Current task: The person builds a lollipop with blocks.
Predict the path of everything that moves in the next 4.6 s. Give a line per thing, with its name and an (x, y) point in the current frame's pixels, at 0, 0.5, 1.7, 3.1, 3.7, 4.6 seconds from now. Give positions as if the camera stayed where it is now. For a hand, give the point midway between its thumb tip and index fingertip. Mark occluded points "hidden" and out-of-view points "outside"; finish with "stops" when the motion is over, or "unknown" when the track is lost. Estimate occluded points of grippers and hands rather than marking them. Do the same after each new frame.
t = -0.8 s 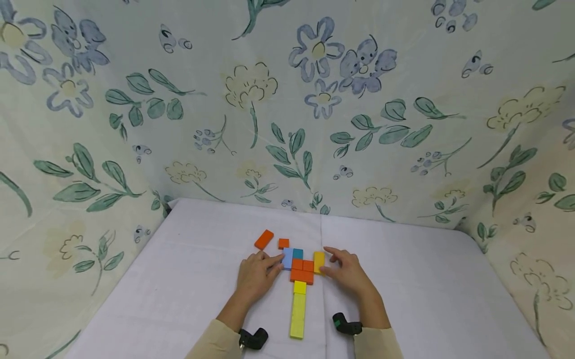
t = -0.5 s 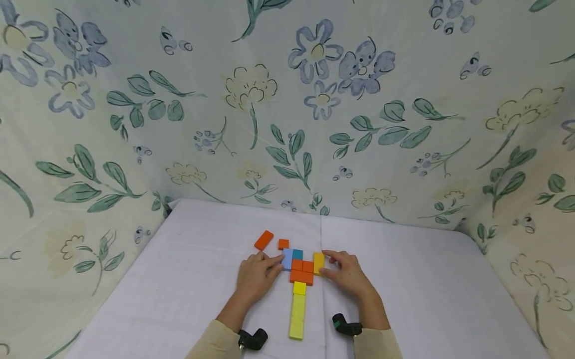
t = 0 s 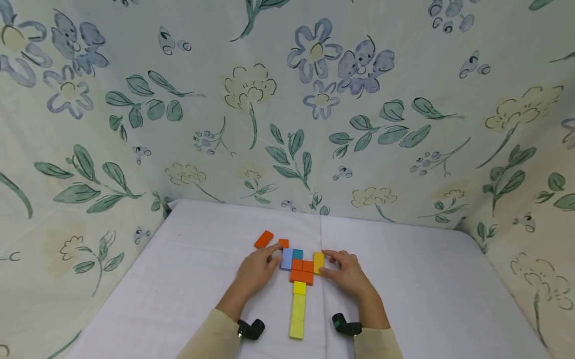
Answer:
small orange square block: (284, 243) (284, 243) (275, 249) (309, 254) stops
left hand: (286, 253) (286, 246) (278, 250) (313, 256) (310, 257) (263, 242)

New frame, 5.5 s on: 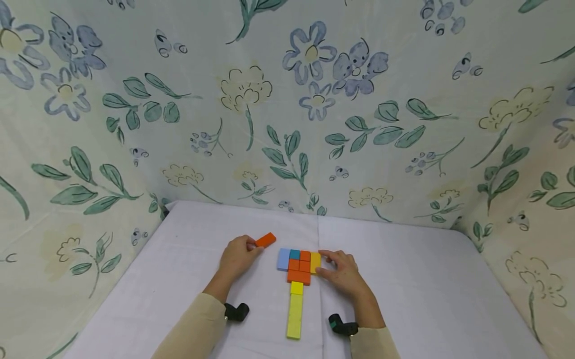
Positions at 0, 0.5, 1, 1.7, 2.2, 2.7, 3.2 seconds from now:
orange rectangular block: (266, 240) (282, 241) (299, 243) stops
left hand: (262, 247) (278, 246) (295, 245) (296, 245) (293, 243) (286, 257) (287, 258)

